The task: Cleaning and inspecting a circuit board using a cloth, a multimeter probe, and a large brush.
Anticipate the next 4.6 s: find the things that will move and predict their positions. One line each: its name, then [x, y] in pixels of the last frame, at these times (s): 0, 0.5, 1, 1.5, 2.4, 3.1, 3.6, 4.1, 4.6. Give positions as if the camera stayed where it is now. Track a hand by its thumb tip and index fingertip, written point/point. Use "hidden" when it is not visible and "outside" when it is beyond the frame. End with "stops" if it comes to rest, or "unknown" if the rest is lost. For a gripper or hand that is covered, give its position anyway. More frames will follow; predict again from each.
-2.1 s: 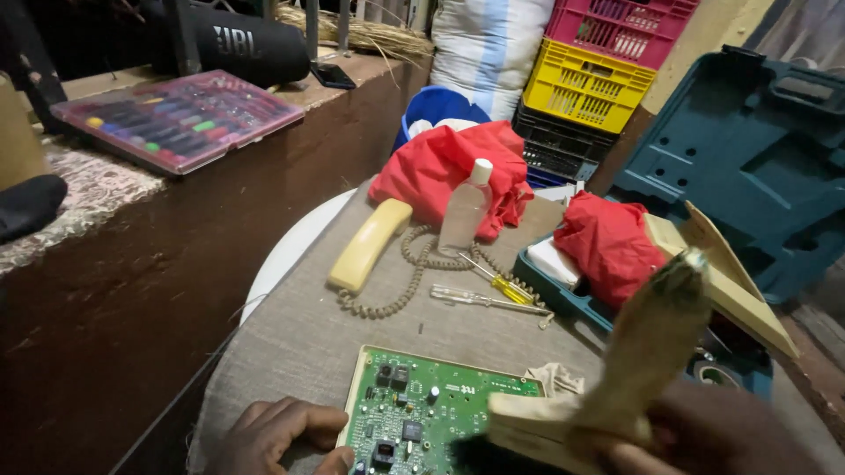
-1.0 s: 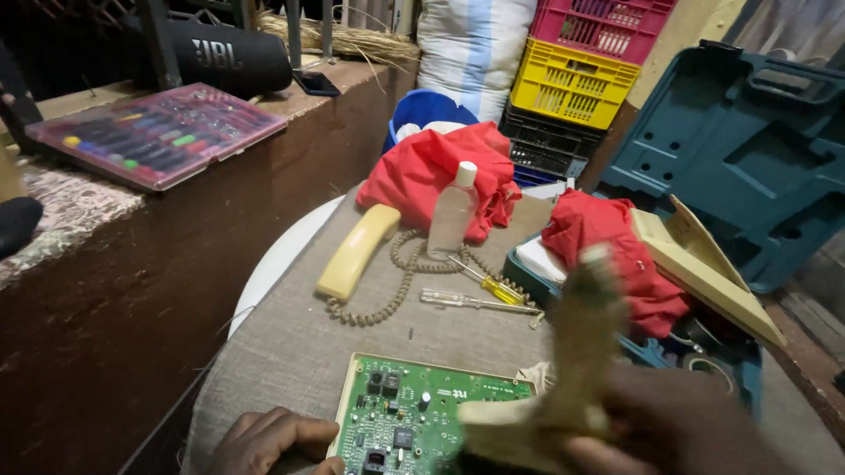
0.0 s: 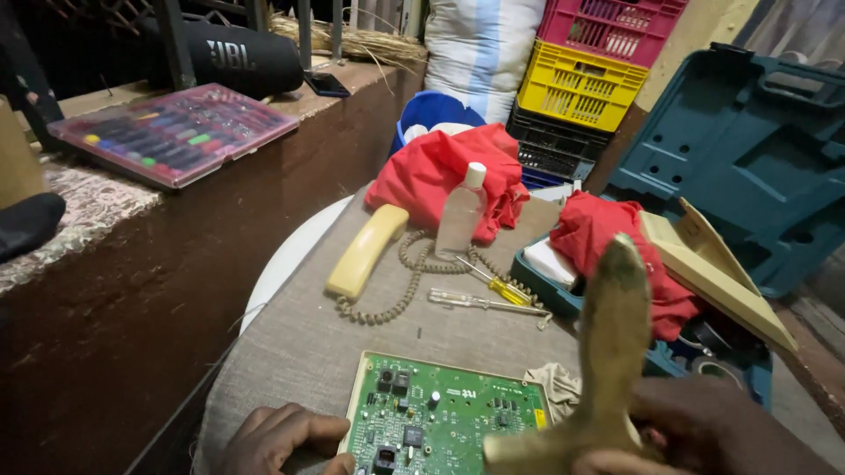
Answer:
large wooden paintbrush: [601, 409] [589, 384] [577, 397] [566, 397] [578, 373] [654, 385] [663, 399] [646, 402] [630, 419]
left hand: [350, 458]/[356, 431] [349, 460]/[353, 431] [350, 454]/[354, 427] [347, 448]/[352, 422] [365, 386]/[357, 356] [358, 365]/[370, 339] stops
right hand: [587, 441]/[570, 432] [581, 428]/[576, 419] [574, 417]/[579, 412] [557, 429]/[550, 401] [569, 412]/[556, 382] [630, 424]/[614, 408] [647, 441]/[627, 402] [624, 442]/[609, 414] [619, 422]/[610, 439]

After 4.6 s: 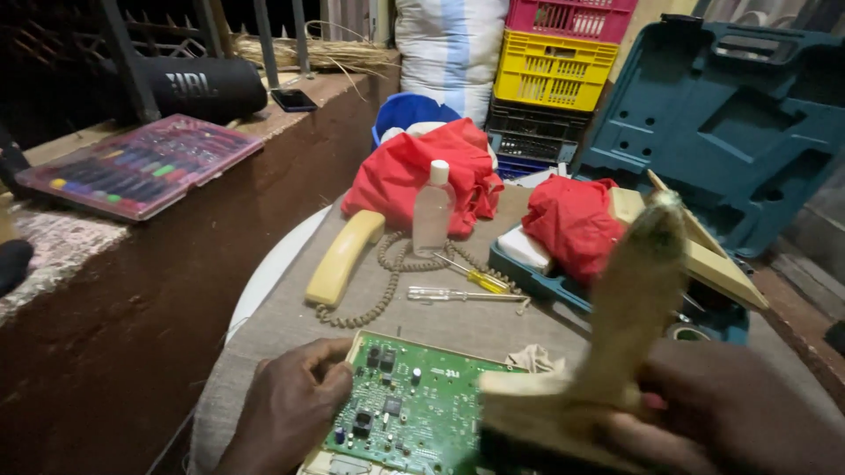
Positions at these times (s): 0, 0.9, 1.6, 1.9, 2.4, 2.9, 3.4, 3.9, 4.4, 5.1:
large wooden paintbrush: [597, 389] [582, 380] [505, 353] [527, 373] [602, 260] [590, 264] [601, 263] stops
green circuit board in beige phone housing: [424, 412] [422, 411] [408, 419] [409, 413] [438, 399] [436, 385] [437, 385] [428, 390] stops
yellow screwdriver with red cap: hidden hidden hidden hidden [640, 268] [623, 263] [581, 333] [536, 371] [562, 379] [538, 351]
left hand: [340, 369]/[357, 342] [336, 367]/[357, 345] [345, 368]/[359, 347] [345, 366]/[355, 342] [360, 353]/[360, 368] [339, 323]/[355, 326] [329, 323]/[346, 311] [336, 323]/[350, 322] stops
right hand: [590, 393]/[584, 411] [566, 419]/[547, 390] [486, 392]/[488, 373] [512, 409]/[507, 384] [578, 266]/[598, 252] [583, 252]/[608, 244] [546, 324]/[531, 333] [494, 402]/[519, 381] [564, 320]/[531, 359] [524, 359]/[519, 357]

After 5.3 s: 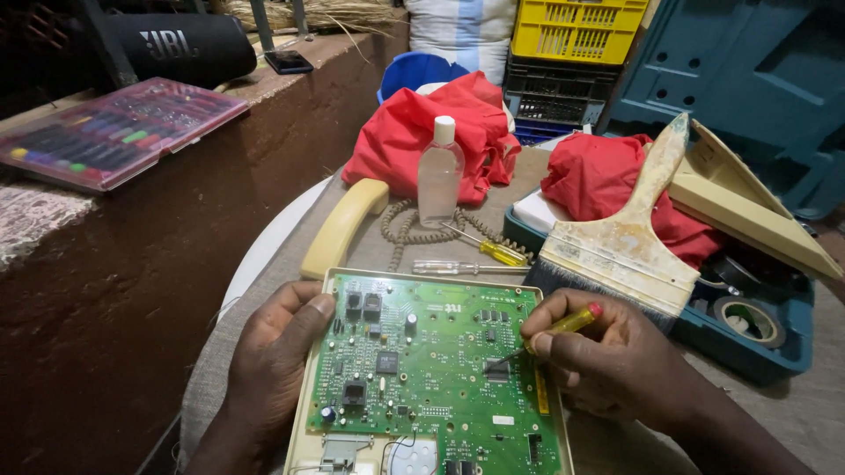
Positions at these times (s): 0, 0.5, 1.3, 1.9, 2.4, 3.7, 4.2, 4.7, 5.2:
green circuit board in beige phone housing: [433, 375] [434, 376] [433, 374] [433, 374] [433, 374] [436, 369] [436, 361] [436, 350] [436, 346]
yellow screwdriver with red cap: [553, 330] [554, 332] [557, 334] [556, 335] [554, 336] [550, 332] [563, 314] [589, 304] [570, 308]
right hand: [535, 342]/[529, 337] [535, 342]/[531, 338] [546, 347]/[537, 331] [542, 347]/[536, 335] [541, 345]/[536, 336] [538, 334]/[534, 334] [549, 320]/[536, 310] [567, 308]/[556, 310] [555, 317]/[554, 296]

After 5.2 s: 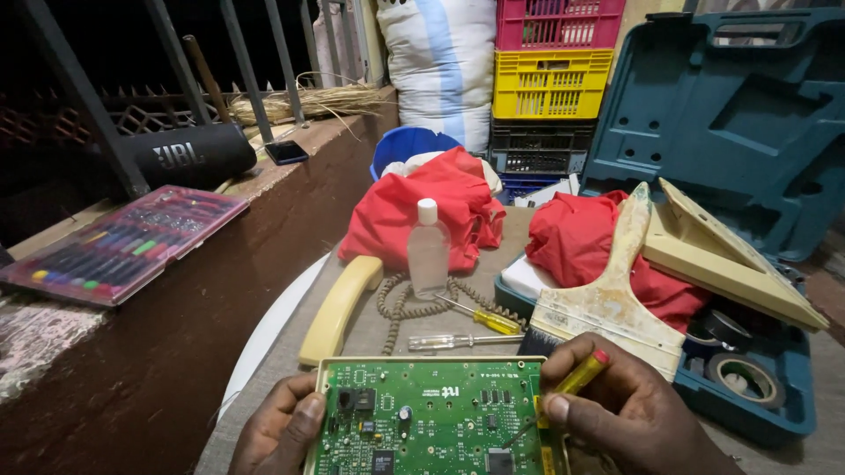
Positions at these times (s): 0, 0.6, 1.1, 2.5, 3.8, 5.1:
yellow screwdriver with red cap: [565, 388] [558, 397] [557, 400] [544, 425] [553, 425] [551, 427]
left hand: [317, 399]/[341, 377] [321, 398]/[344, 380] [323, 400]/[348, 386] [334, 404]/[352, 384] stops
right hand: [551, 399]/[548, 375] [544, 407]/[546, 392] [547, 409]/[545, 392] [527, 440]/[516, 427] [530, 429]/[537, 436] [527, 435]/[529, 438]

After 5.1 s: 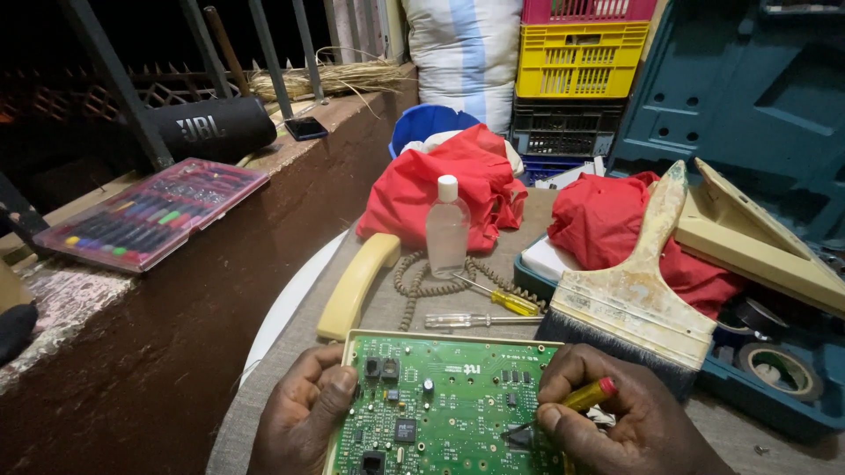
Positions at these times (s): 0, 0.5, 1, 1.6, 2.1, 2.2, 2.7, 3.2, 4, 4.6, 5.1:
right hand: [543, 410]/[545, 413] [540, 408]/[541, 410] [539, 405]/[542, 407] [542, 401]/[544, 403] [542, 399]/[545, 402] [542, 400]/[543, 402] [541, 400]/[541, 403] [551, 396]/[559, 401] [552, 396]/[547, 396] [546, 401]/[546, 409] [551, 397]/[554, 403]

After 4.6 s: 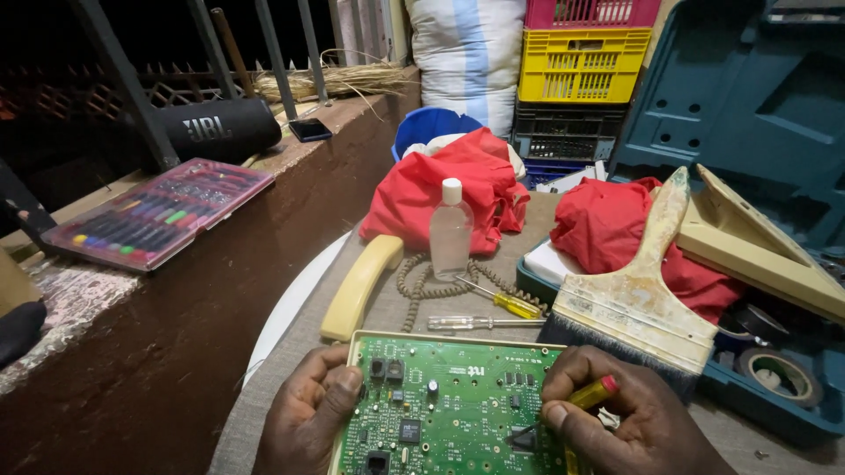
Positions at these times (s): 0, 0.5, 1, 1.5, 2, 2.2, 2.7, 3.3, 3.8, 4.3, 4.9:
yellow screwdriver with red cap: [572, 404] [578, 401] [582, 404] [583, 408] [586, 410] [586, 407] [588, 394] [593, 383] [593, 381] [580, 386] [576, 391]
right hand: [550, 403]/[549, 410] [555, 398]/[557, 405] [557, 403]/[558, 409] [556, 410]/[558, 414] [557, 413]/[561, 419] [560, 407]/[562, 414] [565, 393]/[565, 393] [574, 379]/[570, 378] [574, 378]/[568, 373] [559, 385]/[563, 375] [558, 390]/[559, 377]

